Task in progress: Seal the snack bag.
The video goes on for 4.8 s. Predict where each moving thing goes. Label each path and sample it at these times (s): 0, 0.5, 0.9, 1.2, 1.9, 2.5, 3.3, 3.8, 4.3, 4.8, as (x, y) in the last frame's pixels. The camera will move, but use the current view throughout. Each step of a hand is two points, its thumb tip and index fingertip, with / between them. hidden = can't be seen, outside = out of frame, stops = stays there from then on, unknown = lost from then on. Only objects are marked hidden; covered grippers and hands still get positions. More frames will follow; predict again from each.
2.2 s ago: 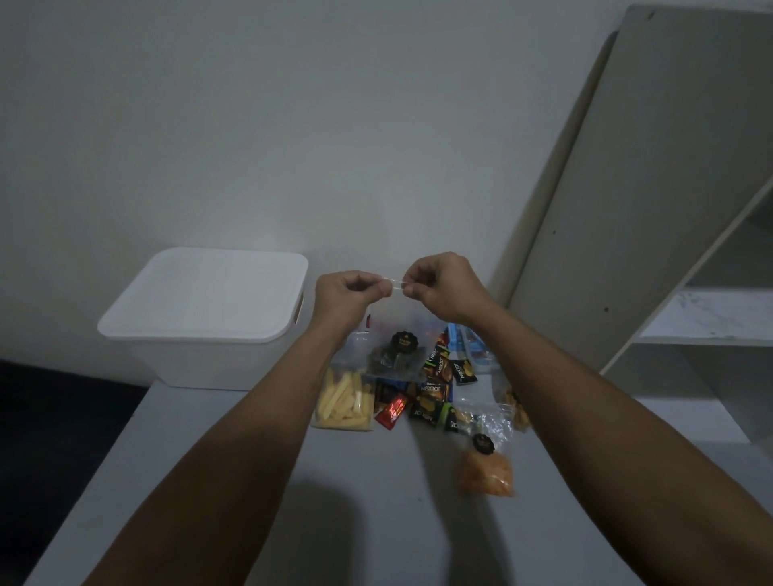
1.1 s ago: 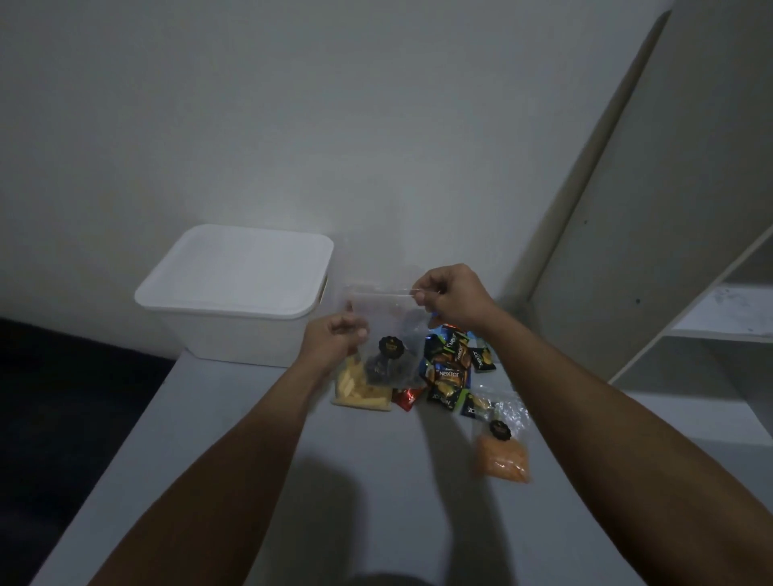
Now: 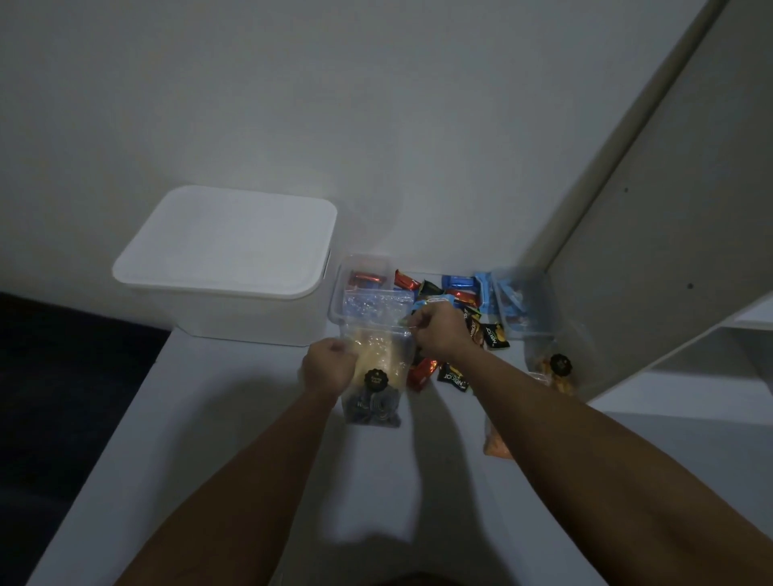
clear zip bag of dark snacks: (374, 378) (376, 393) (378, 402) (375, 404) (435, 427) stops
clear zip bag of orange snacks: (496, 437) (496, 437) (496, 437) (496, 437) (496, 437) (528, 426) (532, 383) (523, 368) (507, 373) (497, 365)
left hand: (357, 356)/(354, 353) (374, 338)/(375, 349) (376, 351)/(381, 354) (375, 352)/(378, 354) (412, 361)/(417, 361) (494, 395)/(494, 401) (500, 348)/(502, 355) (478, 325)/(484, 330) (472, 316)/(477, 315) (476, 310)/(482, 309)
right hand: (416, 330)/(410, 332) (411, 342)/(412, 346) (402, 349)/(402, 346) (404, 346)/(406, 329) (504, 369)/(509, 363) (535, 415)/(538, 404) (522, 368)/(519, 360) (521, 336)/(517, 338) (504, 332)/(506, 334) (487, 317)/(493, 323)

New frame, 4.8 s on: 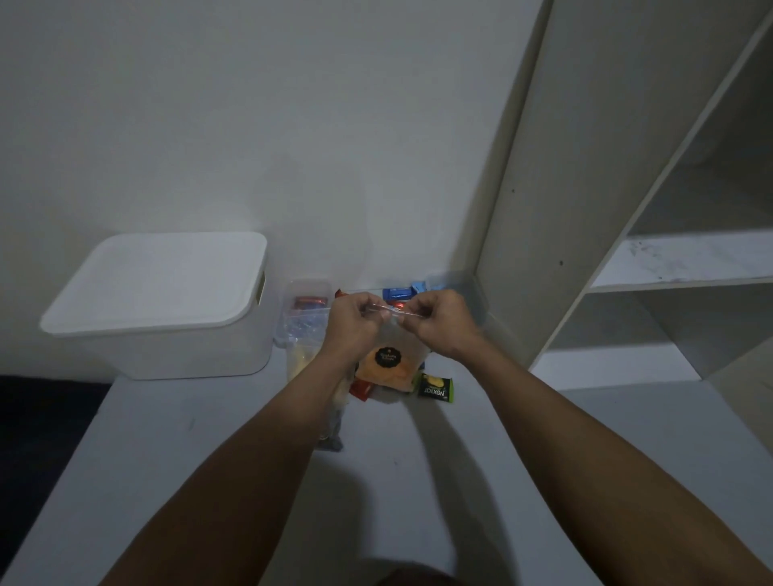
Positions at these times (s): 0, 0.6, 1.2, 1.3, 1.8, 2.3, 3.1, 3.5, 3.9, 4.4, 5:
clear zip bag of orange snacks: (390, 354) (391, 338) (382, 327) (378, 327) (379, 321) (384, 311) (381, 315) (381, 316) (384, 329) stops
left hand: (386, 312)/(390, 310) (389, 305)/(389, 302) (384, 293)/(383, 290) (378, 289)/(377, 286) (372, 288)/(374, 287) (361, 271)/(363, 296) (374, 294)/(381, 299) (370, 300)/(375, 304) (386, 309)/(388, 312) (382, 306)/(380, 287) (398, 300)/(392, 296)
right hand: (396, 317)/(401, 322) (400, 306)/(401, 309) (401, 301)/(406, 297) (404, 303)/(410, 299) (413, 295)/(415, 299) (410, 286)/(412, 290) (402, 298)/(402, 304) (405, 307)/(402, 308) (404, 304)/(398, 302) (405, 305)/(404, 298) (407, 306)/(416, 286)

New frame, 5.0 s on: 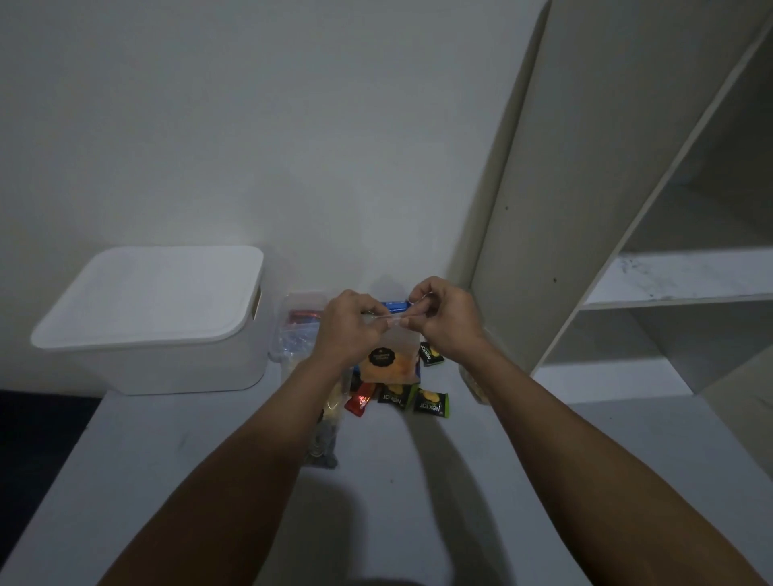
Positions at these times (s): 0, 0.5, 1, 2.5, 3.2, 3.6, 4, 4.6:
clear zip bag of orange snacks: (388, 353) (392, 345) (390, 348) (377, 351) (323, 431) (298, 461) (299, 461) hidden
left hand: (395, 316)/(389, 312) (384, 313)/(381, 307) (382, 319)/(376, 314) (374, 327)/(374, 325) (317, 373)/(315, 374) (287, 420)/(289, 419) (302, 404)/(295, 381) (432, 361)/(431, 358)
right hand: (404, 322)/(413, 303) (407, 314)/(415, 290) (409, 322)/(421, 296) (398, 317)/(396, 325) (357, 379)/(365, 383) (342, 411)/(336, 417) (365, 398)/(356, 395) (488, 359)/(497, 348)

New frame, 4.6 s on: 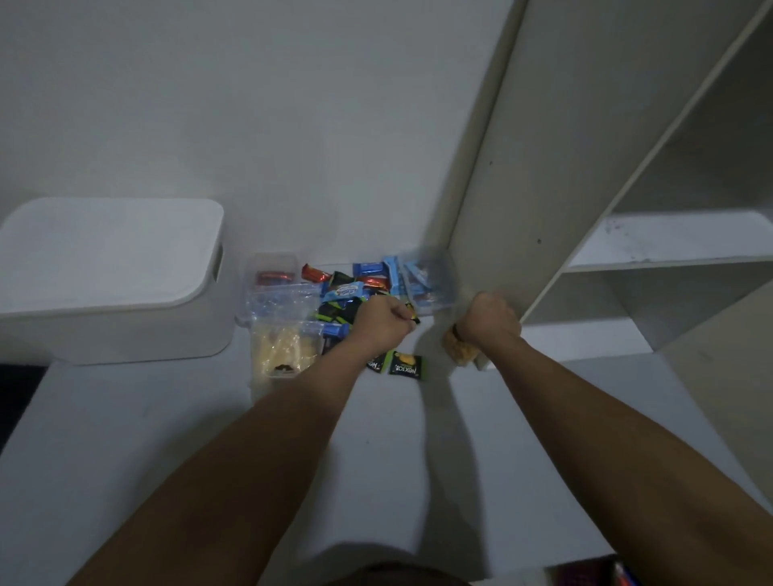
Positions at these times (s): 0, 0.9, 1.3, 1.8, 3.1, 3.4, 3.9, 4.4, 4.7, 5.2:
clear zip bag of golden-brown snacks: (463, 338) (430, 356) (416, 355) (415, 338) (382, 318) (369, 332) (355, 316) (338, 318) (323, 333) (334, 325)
left hand: (412, 324)/(410, 321) (417, 332)/(416, 335) (402, 333)/(409, 336) (392, 310)/(394, 296) (378, 276)/(379, 275) (363, 274)/(367, 275) (350, 268)/(350, 265) (320, 280)/(312, 278) (310, 261)/(284, 282) (323, 272)/(324, 280)
right hand: (468, 322)/(477, 310) (425, 355)/(432, 344) (430, 326)/(434, 335) (423, 308)/(417, 313) (388, 281)/(392, 284) (375, 279)/(380, 281) (372, 280)/(375, 267) (366, 288)/(366, 280) (356, 283)/(355, 280) (360, 282)/(358, 275)

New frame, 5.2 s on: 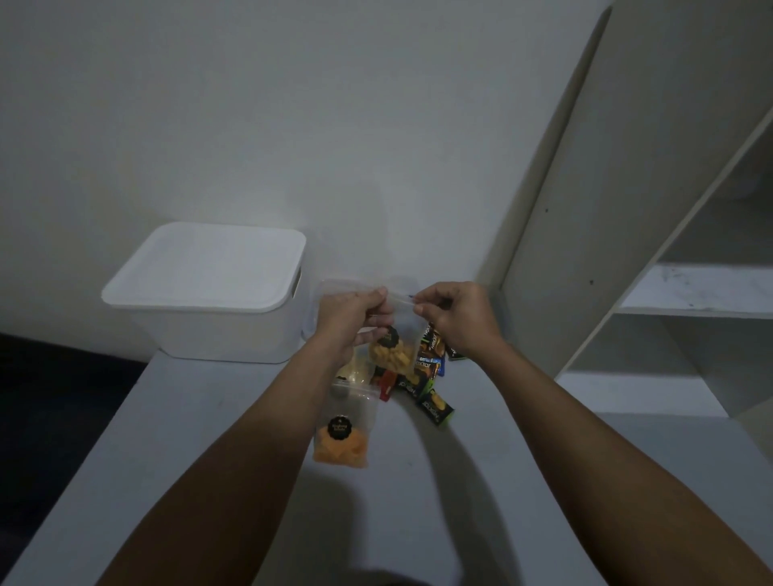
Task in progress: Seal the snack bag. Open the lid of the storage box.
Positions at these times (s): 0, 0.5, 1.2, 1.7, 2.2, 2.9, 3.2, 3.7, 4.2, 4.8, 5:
clear zip bag of orange snacks: (343, 426) (343, 426) (343, 426) (343, 426) (343, 426) (332, 471) (344, 456) stops
clear zip bag of golden-brown snacks: (394, 336) (400, 329) (389, 355) (360, 380) (340, 397) (335, 424) (344, 415) stops
left hand: (386, 293)/(387, 300) (391, 306)/(393, 306) (355, 322)/(360, 318) (332, 365)/(333, 362) (305, 458)/(299, 466) (313, 471)/(318, 472) (297, 447)/(313, 444) (288, 384)/(284, 389) (171, 275)/(175, 280) (118, 289)/(109, 290) (108, 274)/(96, 277)
right hand: (417, 305)/(416, 299) (411, 304)/(414, 306) (409, 319)/(410, 332) (384, 329)/(385, 343) (366, 352)/(366, 364) (354, 378)/(356, 389) (362, 349)/(366, 372) (332, 342)/(347, 337) (274, 284)/(291, 281) (275, 281)/(289, 279) (278, 275)/(287, 274)

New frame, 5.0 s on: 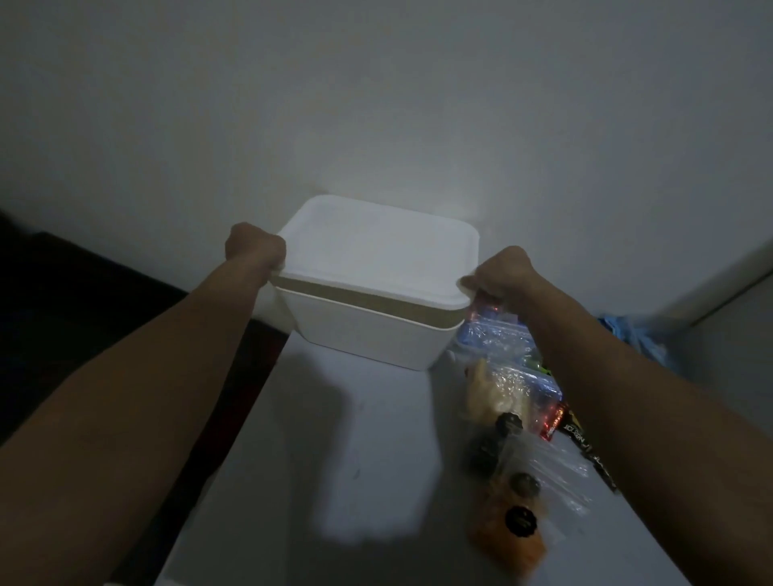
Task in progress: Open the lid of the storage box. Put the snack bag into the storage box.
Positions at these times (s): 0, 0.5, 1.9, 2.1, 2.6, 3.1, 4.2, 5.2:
clear zip bag of orange snacks: (523, 516) (523, 516) (523, 516) (523, 516) (523, 516) (523, 516) (520, 525) (488, 502)
clear zip bag of golden-brown snacks: (527, 476) (527, 476) (527, 476) (527, 476) (527, 476) (527, 476) (538, 492) (553, 466)
white storage box lid: (377, 250) (341, 254) (334, 465) (337, 462) (343, 453) (359, 461) stops
left hand: (276, 255)/(261, 254) (226, 252)/(217, 268) (251, 452)/(233, 447) (260, 451)/(238, 438) (284, 425)/(261, 406) (466, 381)/(467, 365) (526, 489)/(508, 482) (481, 477)/(477, 466)
right hand: (463, 286)/(476, 288) (438, 303)/(447, 295) (422, 515)/(431, 514) (423, 510)/(428, 508) (430, 455)/(439, 465) (554, 383)/(552, 385) (567, 489)/(571, 493) (566, 427)/(570, 445)

